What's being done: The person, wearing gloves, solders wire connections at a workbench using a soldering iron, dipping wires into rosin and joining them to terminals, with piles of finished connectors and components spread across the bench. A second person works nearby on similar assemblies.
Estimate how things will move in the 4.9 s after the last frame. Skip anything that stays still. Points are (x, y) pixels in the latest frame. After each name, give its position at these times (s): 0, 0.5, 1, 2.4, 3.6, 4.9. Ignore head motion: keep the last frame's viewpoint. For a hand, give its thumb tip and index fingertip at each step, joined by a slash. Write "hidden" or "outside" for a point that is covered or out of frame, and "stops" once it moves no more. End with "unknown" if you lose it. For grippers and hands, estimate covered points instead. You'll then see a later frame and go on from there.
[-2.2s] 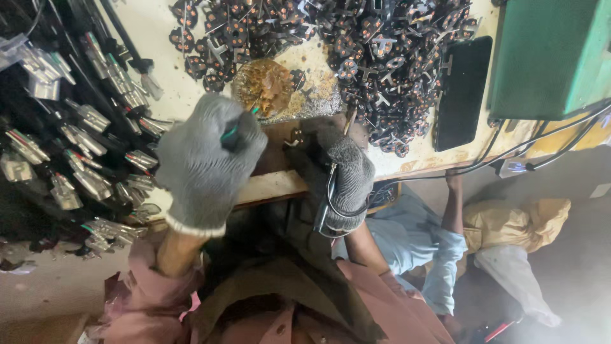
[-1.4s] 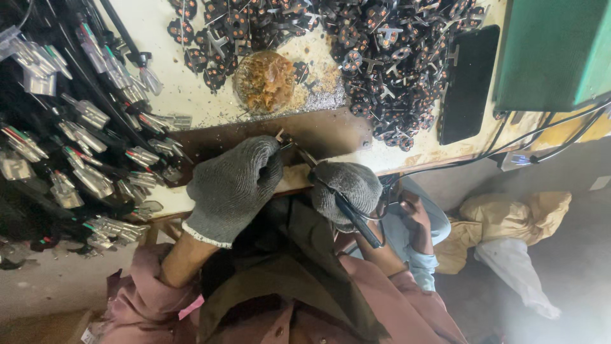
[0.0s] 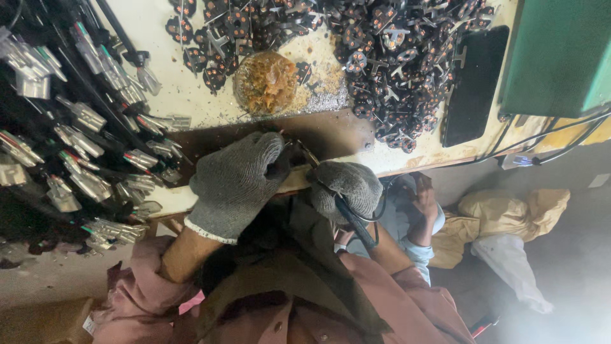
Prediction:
soldering iron: (340, 201) (330, 202) (332, 203) (344, 191) (341, 204) (348, 186)
black cable with red and green wires: hidden (272, 169) hidden hidden (284, 172) (228, 150)
small round black terminal: (287, 140) (286, 141) (287, 145) (277, 150) (288, 156) (223, 104)
left hand: (284, 153)/(276, 150) (286, 161)/(278, 151) (282, 159)/(272, 161) (276, 158)/(264, 156) (275, 188)/(275, 178) (252, 150)/(242, 144)
right hand: (306, 186)/(308, 173) (307, 184)/(306, 173) (309, 195)/(308, 184) (314, 162)/(307, 143) (300, 184)/(299, 173) (311, 160)/(312, 147)

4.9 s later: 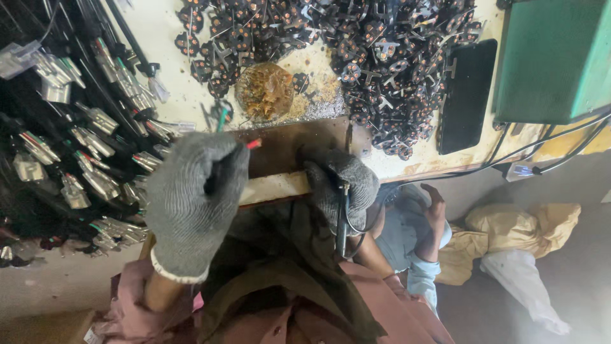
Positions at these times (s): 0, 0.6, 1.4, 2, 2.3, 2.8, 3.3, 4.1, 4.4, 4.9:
soldering iron: (345, 191) (326, 184) (319, 186) (325, 210) (321, 215) (326, 208) (327, 208) (327, 216) (350, 202) (335, 148)
black cable with red and green wires: (225, 153) (270, 170) hidden hidden hidden hidden hidden hidden hidden hidden
small round black terminal: (221, 110) (283, 155) (282, 155) (281, 155) (279, 154) (282, 155) (280, 157) (283, 160) (282, 155) (257, 157)
left hand: (248, 153)/(238, 148) (270, 173)/(272, 161) (272, 166)/(270, 160) (275, 161)/(266, 162) (277, 171)/(270, 162) (279, 169)/(273, 159) (284, 181)/(274, 162) (283, 185)/(274, 166) (284, 171)/(276, 160) (255, 166)/(244, 166)
right hand: (308, 166)/(309, 154) (297, 163)/(302, 147) (288, 172)/(299, 151) (306, 199)/(307, 184) (308, 200)/(304, 189) (308, 197)/(305, 186) (297, 204)/(300, 189) (307, 207)/(303, 195) (323, 194)/(327, 182) (321, 118)/(315, 99)

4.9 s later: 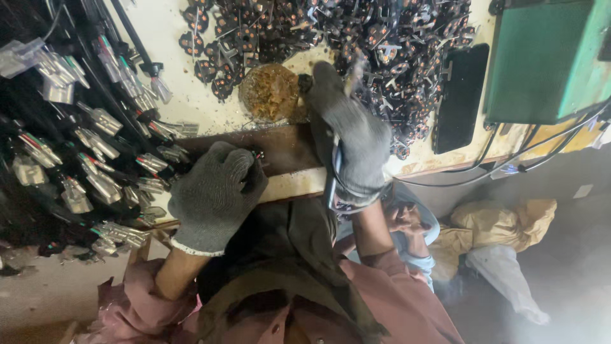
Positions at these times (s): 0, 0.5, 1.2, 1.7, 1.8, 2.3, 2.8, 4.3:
soldering iron: (338, 148) (355, 183) (358, 186) (324, 169) (346, 174) (364, 157) (352, 155) (334, 190)
black cable with red and green wires: hidden hidden hidden (250, 174) (241, 190) hidden hidden hidden
small round black terminal: (260, 158) (257, 155) (256, 156) (280, 156) (273, 169) hidden hidden hidden
small round black terminal: (305, 83) (305, 138) stops
black cable with red and green wires: hidden hidden hidden hidden hidden hidden outside (259, 185)
left hand: (258, 166)/(247, 166) (256, 166)/(247, 165) (253, 169)/(245, 167) (262, 182)/(255, 157) (243, 190)/(230, 172) (325, 209)/(324, 178) (5, 162)/outside (264, 192)/(259, 180)
right hand: (324, 118)/(319, 100) (309, 157)/(332, 141) (342, 167)/(349, 155) (289, 156)/(308, 125) (298, 148)/(334, 119) (335, 163)/(348, 147) (325, 139)/(339, 123) (285, 183)/(286, 175)

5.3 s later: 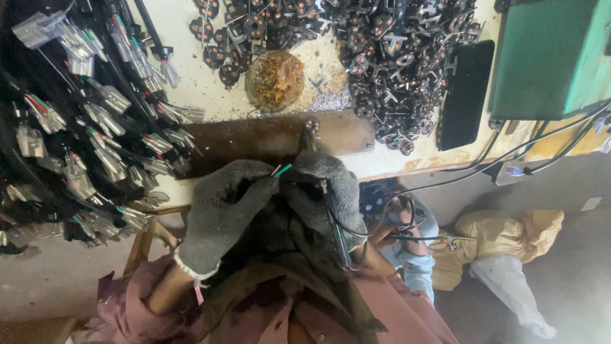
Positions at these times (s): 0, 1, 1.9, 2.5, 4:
soldering iron: (327, 194) (336, 164) (341, 205) (328, 204) (331, 201)
small round black terminal: (312, 126) (310, 127) (284, 140) stops
black cable with red and green wires: (267, 179) (246, 119) (261, 166) hidden hidden
left hand: (267, 182)/(270, 173) (273, 108)/(258, 106) (277, 156)/(273, 146) (283, 158)/(274, 155) (284, 161)/(275, 155)
right hand: (283, 193)/(286, 180) (305, 140)/(327, 128) (313, 179)/(321, 159) (308, 186)/(306, 177) (307, 183)/(306, 172)

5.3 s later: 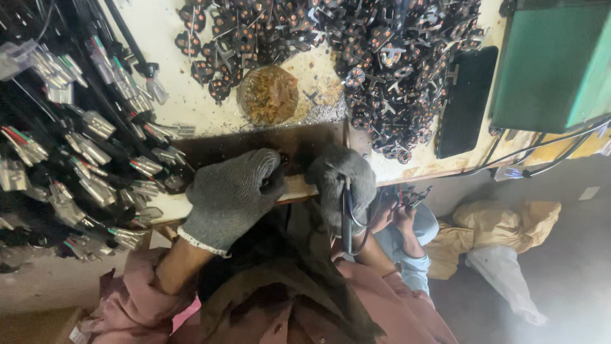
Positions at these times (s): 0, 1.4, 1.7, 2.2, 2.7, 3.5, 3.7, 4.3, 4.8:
soldering iron: (347, 188) (342, 192) (346, 198) (335, 197) (319, 195) (320, 190) (320, 189) (330, 212) (330, 215)
small round black terminal: (283, 158) (278, 152) (245, 138) (243, 145) (285, 163) hidden hidden (284, 155) (285, 157)
black cable with red and green wires: hidden (282, 177) (251, 174) (251, 175) (271, 183) hidden hidden hidden hidden
left hand: (281, 175)/(272, 168) (281, 186)/(280, 181) (263, 172)/(255, 164) (259, 173)/(252, 166) (267, 186)/(275, 174) (278, 172)/(270, 162) (278, 171)/(271, 159) (278, 167)/(270, 161) (283, 181)/(277, 165)
right hand: (318, 164)/(320, 154) (295, 182)/(300, 170) (305, 176)/(311, 164) (307, 174)/(302, 158) (293, 177)/(294, 155) (289, 180)/(300, 155) (288, 173)/(297, 151) (315, 199)/(314, 188) (312, 197)/(311, 190)

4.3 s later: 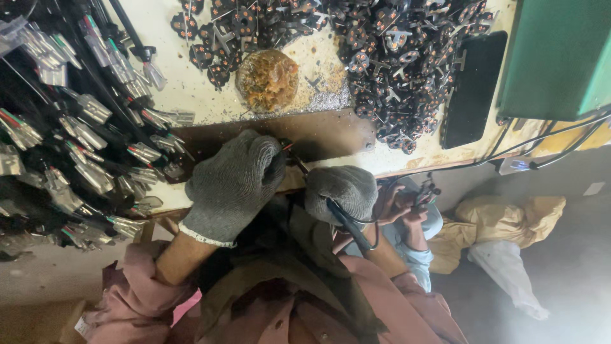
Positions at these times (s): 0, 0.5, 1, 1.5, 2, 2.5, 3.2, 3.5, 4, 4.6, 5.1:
soldering iron: (332, 204) (332, 207) (333, 204) (326, 209) (329, 208) (380, 219) (327, 165) (353, 172) (342, 172) (363, 155) (354, 152)
small round black terminal: (285, 145) (286, 148) (285, 147) (285, 150) (286, 151) (262, 151) (266, 149) (281, 147) (284, 152) hidden hidden
left hand: (279, 158)/(271, 151) (284, 172)/(278, 155) (284, 166)/(276, 152) (286, 173)/(278, 157) (286, 176)/(278, 155) (265, 163)/(256, 156) (261, 164)/(256, 155) (275, 168)/(269, 153) (247, 185)/(234, 159) (185, 142)/(121, 104) (22, 176)/outside
right hand: (316, 191)/(316, 180) (314, 189)/(313, 182) (314, 185)/(312, 182) (307, 182)/(310, 184) (311, 189)/(308, 184) (334, 179)/(338, 169) (316, 153)/(308, 121) (335, 154)/(331, 144) (306, 147)/(329, 132) (326, 132)/(341, 122) (329, 128)/(341, 118)

